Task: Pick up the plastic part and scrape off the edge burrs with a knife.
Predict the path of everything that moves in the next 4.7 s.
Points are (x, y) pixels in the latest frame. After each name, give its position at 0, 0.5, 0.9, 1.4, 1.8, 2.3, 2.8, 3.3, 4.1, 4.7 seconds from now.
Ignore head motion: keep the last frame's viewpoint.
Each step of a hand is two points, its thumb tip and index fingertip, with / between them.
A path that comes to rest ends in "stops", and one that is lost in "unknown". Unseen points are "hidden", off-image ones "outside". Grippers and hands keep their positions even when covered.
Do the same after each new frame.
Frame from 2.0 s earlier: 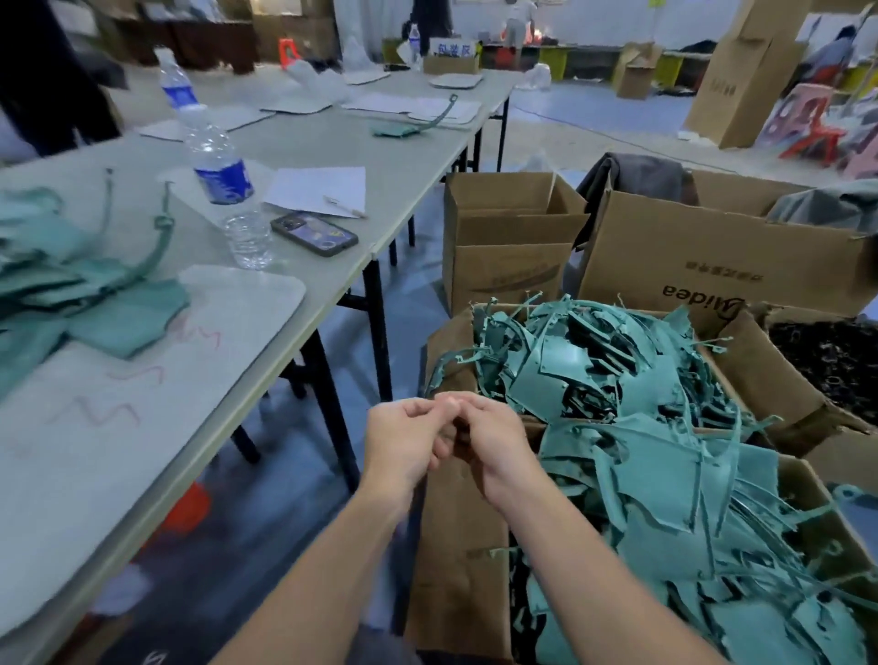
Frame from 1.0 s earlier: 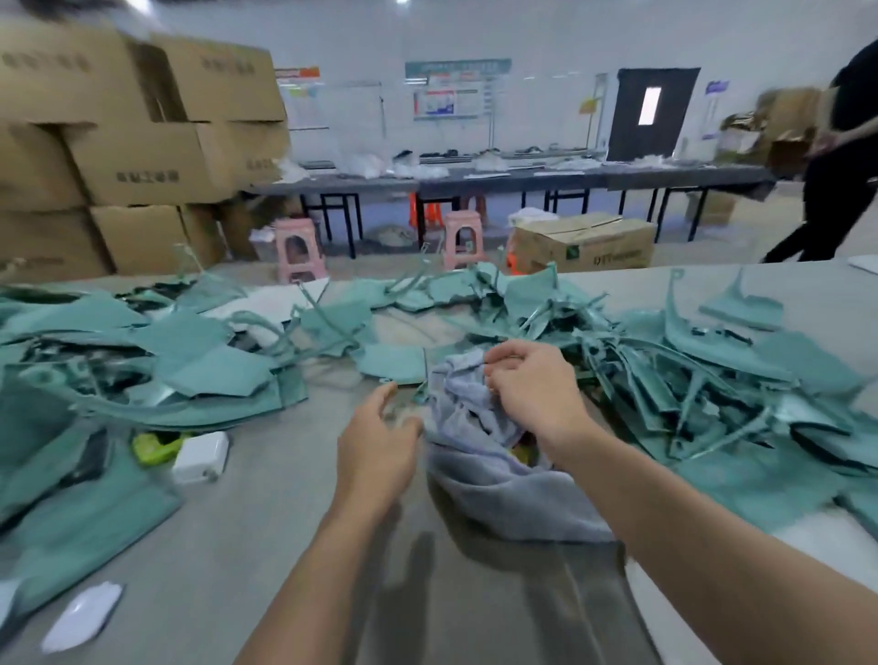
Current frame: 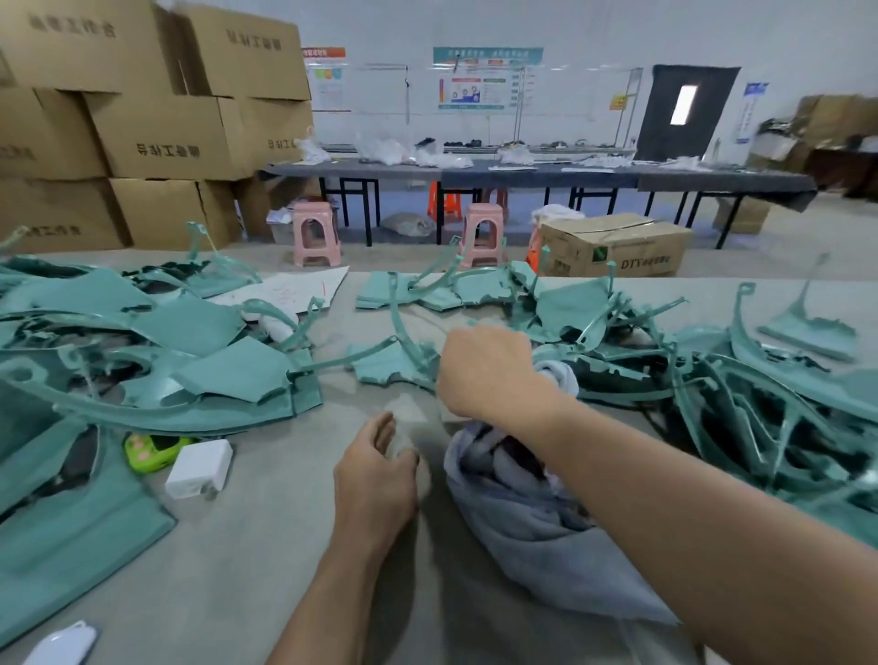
green plastic panel with long curved arm: (428, 359) (475, 335) (581, 274) (662, 401) (689, 402) (636, 424) (399, 391) (416, 434) (528, 457) (526, 485)
gray-blue cloth: (542, 514) (542, 514) (542, 514) (556, 486) (466, 443) (449, 465) (433, 447) stops
yellow-handled knife: (522, 513) (522, 513) (522, 513) (522, 513) (522, 513) (522, 513) (522, 513) (489, 496) (648, 470) (603, 493)
left hand: (406, 452)/(390, 413) (463, 444)/(436, 394) (496, 467)/(472, 419) (652, 621)/(654, 521) (382, 426)/(379, 388) (486, 486)/(517, 456) (391, 417)/(391, 393) (397, 446)/(412, 441) (479, 481)/(494, 462) (506, 496)/(514, 465)
right hand: (462, 362)/(462, 368) (520, 313)/(501, 296) (605, 330)/(592, 307) (687, 455)/(675, 425) (713, 449)/(700, 419) (675, 467)/(661, 445) (539, 508)/(540, 521) (521, 555)/(522, 544) (645, 484)/(668, 488) (596, 496)/(600, 529)

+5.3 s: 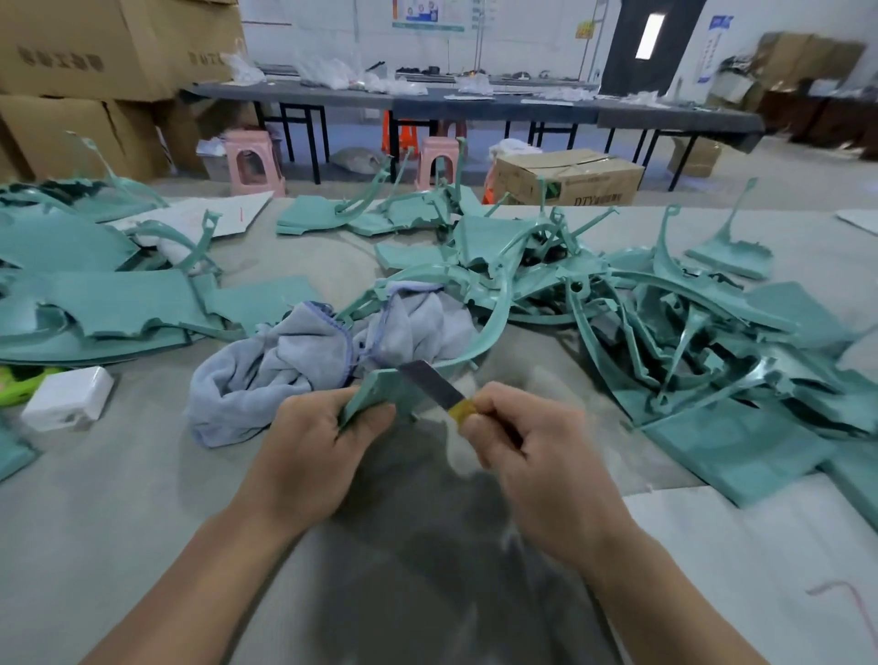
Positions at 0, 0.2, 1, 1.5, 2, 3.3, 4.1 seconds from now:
green plastic panel with long curved arm: (398, 388) (402, 388) (329, 401) (331, 401) (329, 404) (335, 404) (339, 406)
yellow-handled knife: (460, 407) (543, 360) (531, 355) (476, 386) (547, 380) (547, 375) (530, 399)
left hand: (386, 400)/(371, 427) (378, 408)/(353, 432) (303, 400)/(306, 368) (308, 395)/(314, 370) (303, 397)/(310, 365) (311, 399)/(319, 391) (310, 406)/(302, 408)
right hand: (465, 416)/(475, 442) (546, 362)/(540, 392) (534, 361)/(522, 393) (483, 386)/(488, 420) (554, 373)/(548, 405) (545, 368)/(539, 391) (535, 391)/(531, 412)

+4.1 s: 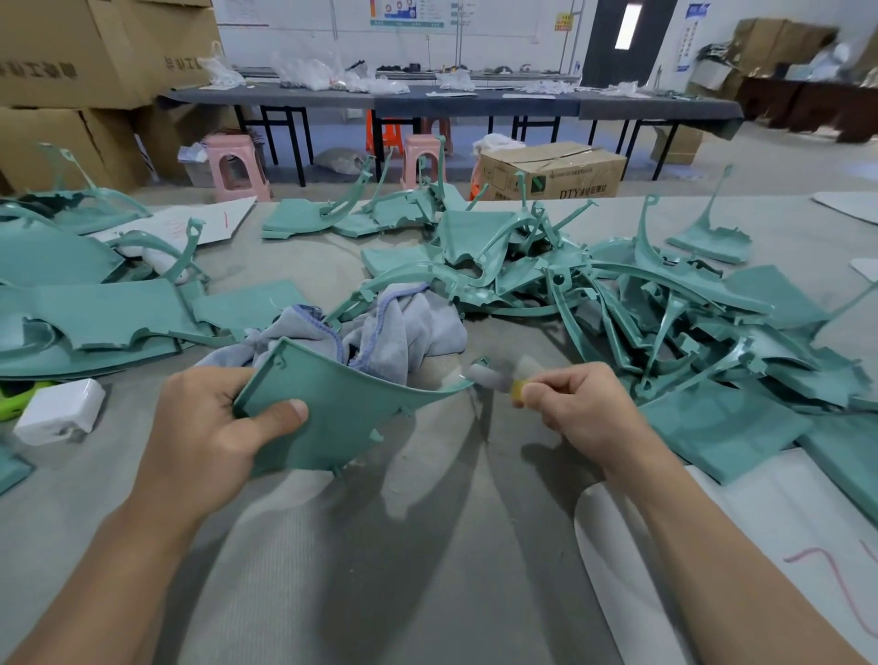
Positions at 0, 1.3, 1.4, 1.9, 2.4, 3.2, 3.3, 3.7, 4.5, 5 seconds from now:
green plastic panel with long curved arm: (329, 406) (291, 409) (288, 412) (273, 429) (276, 432) (278, 436) (279, 437) (289, 430) (281, 381) (358, 431)
yellow-handled knife: (517, 391) (546, 406) (548, 408) (548, 408) hidden hidden hidden hidden (553, 410) (481, 371)
left hand: (300, 407)/(293, 409) (260, 412)/(283, 390) (258, 417)/(281, 398) (237, 419)/(269, 417) (243, 420)/(279, 418) (253, 431)/(282, 417) (256, 432)/(282, 406) (264, 426)/(286, 409) (245, 384)/(275, 354) (338, 423)/(363, 428)
right hand: (522, 383)/(519, 403) (506, 391)/(483, 362) (486, 418)/(464, 396) (506, 426)/(508, 426) (483, 418)/(473, 413) (507, 377)/(495, 407) (506, 363)/(491, 405) (467, 428)/(465, 419) (565, 412)/(569, 413) (465, 386)/(468, 380)

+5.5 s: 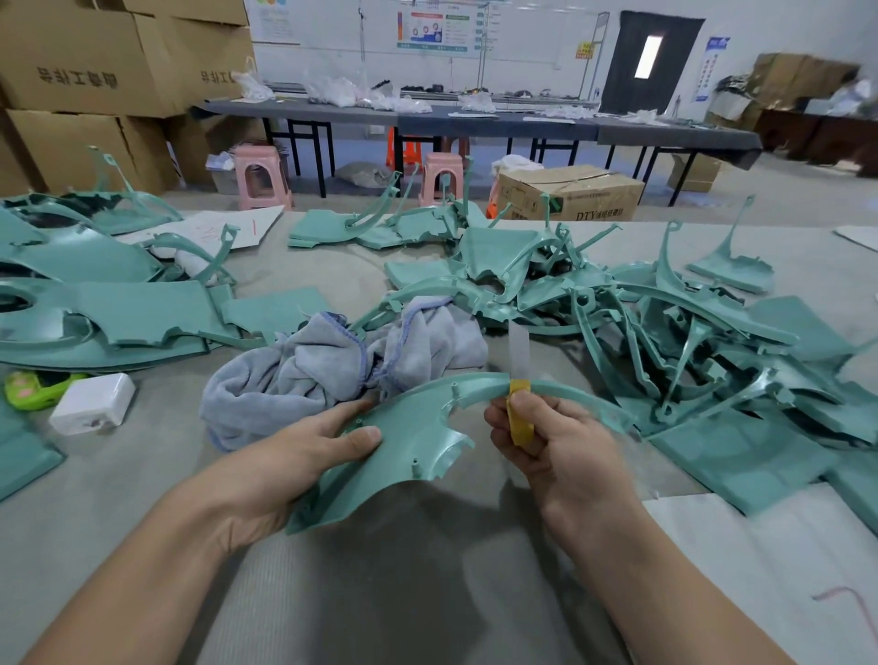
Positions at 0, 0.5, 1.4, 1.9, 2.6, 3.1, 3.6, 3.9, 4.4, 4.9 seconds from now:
green plastic panel with long curved arm: (391, 450) (416, 387) (391, 411) (385, 416) (385, 422) (378, 421) (351, 450) (365, 460) (363, 463) (368, 467)
yellow-handled knife: (520, 389) (544, 394) (479, 414) (489, 413) (492, 427) (490, 385) (534, 388) (444, 455) (451, 454) (471, 425)
left hand: (385, 432)/(390, 400) (384, 466)/(398, 412) (379, 415)/(382, 388) (373, 416)/(372, 381) (368, 417)/(367, 386) (373, 399)/(358, 386) (347, 389)/(329, 394) (344, 393)/(342, 388) (344, 397)/(351, 385) (356, 398)/(363, 387)
right hand: (509, 399)/(500, 401) (532, 393)/(519, 398) (485, 412)/(498, 437) (495, 416)/(508, 435) (494, 428)/(512, 453) (497, 394)/(502, 406) (531, 395)/(540, 423) (445, 458)/(462, 471) (455, 457)/(477, 469) (474, 431)/(491, 444)

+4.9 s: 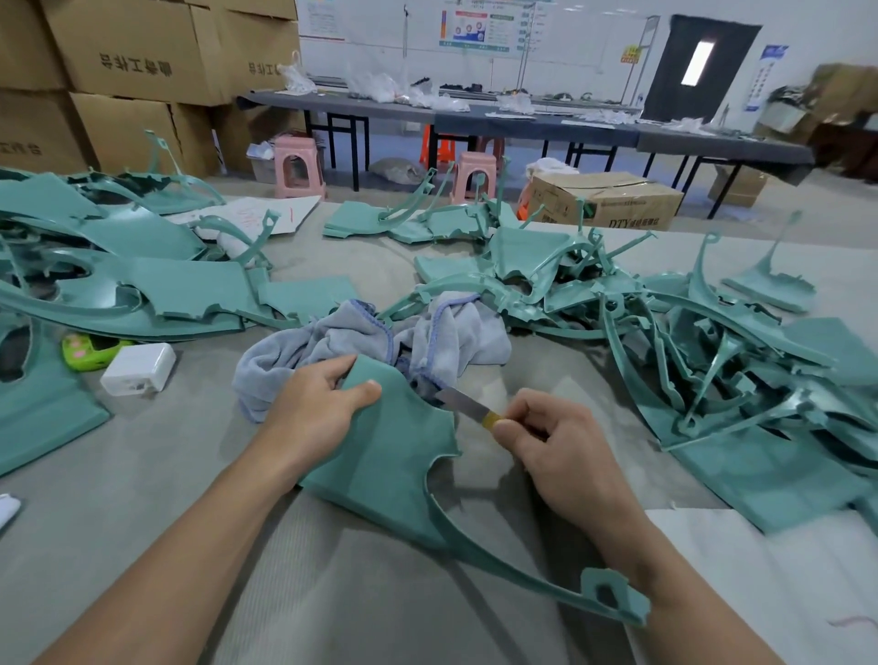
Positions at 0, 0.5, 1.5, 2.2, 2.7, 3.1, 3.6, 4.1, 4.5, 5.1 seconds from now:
green plastic panel with long curved arm: (387, 450) (389, 453) (425, 382) (434, 380) (356, 310) (417, 343) (411, 353) (461, 365) (470, 365) (466, 430)
yellow-handled knife: (490, 418) (505, 409) (488, 387) (544, 375) (542, 378) (471, 416) (506, 392) (530, 391) (544, 387) (521, 418)
left hand: (380, 382)/(388, 373) (379, 383)/(386, 374) (410, 390)/(415, 383) (407, 411)/(399, 416) (317, 351)/(306, 290) (377, 400)/(390, 344) (377, 391)/(384, 342) (436, 389)/(451, 379) (410, 382)/(395, 297) (442, 401)/(440, 356)
right hand: (492, 425)/(508, 439) (508, 415)/(519, 435) (493, 392)/(504, 421) (548, 381)/(541, 412) (547, 383)/(539, 414) (471, 417)/(476, 443) (504, 397)/(509, 427) (526, 395)/(527, 410) (544, 399)/(556, 409) (512, 418)/(523, 427)

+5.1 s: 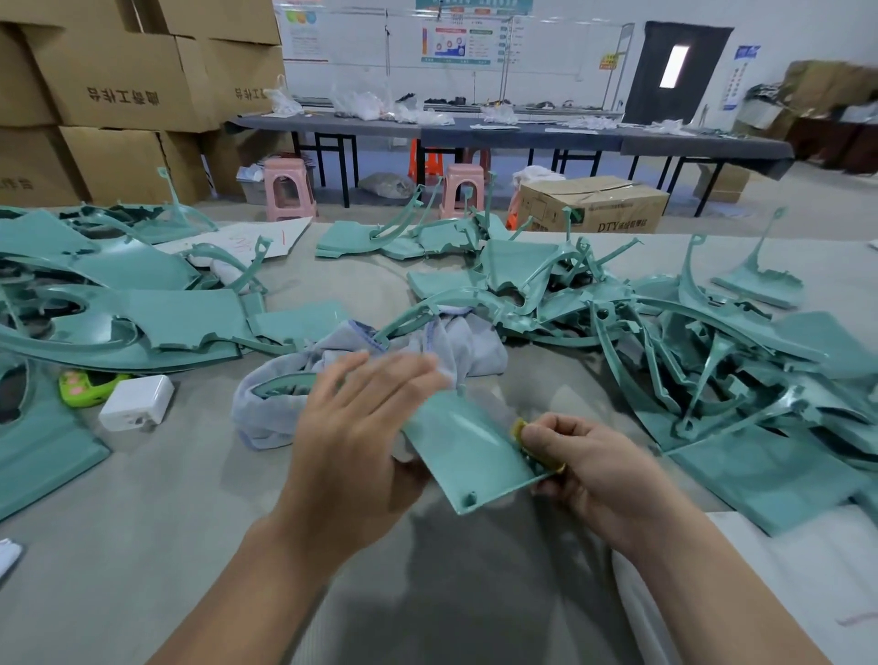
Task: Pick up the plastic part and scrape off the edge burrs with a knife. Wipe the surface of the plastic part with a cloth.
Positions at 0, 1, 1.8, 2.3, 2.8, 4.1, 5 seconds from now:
green plastic panel with long curved arm: (466, 446) (430, 399) (438, 400) (436, 400) (437, 401) (305, 352) (323, 405)
gray-blue cloth: (368, 357) (368, 357) (368, 357) (368, 357) (368, 357) (401, 368) (375, 416)
yellow-handled knife: (520, 431) (513, 431) (524, 416) (495, 438) (561, 415) hidden (547, 436)
left hand: (440, 420)/(436, 375) (387, 418)/(406, 387) (393, 419)/(408, 385) (392, 419)/(410, 383) (398, 427)/(411, 389) (294, 378)/(296, 365) (329, 428)/(357, 393)
right hand: (512, 432)/(523, 439) (524, 424)/(527, 453) (523, 416)/(539, 442) (498, 437)/(514, 461) (560, 407)/(565, 428) (452, 343)/(455, 350) (375, 379)/(381, 337)

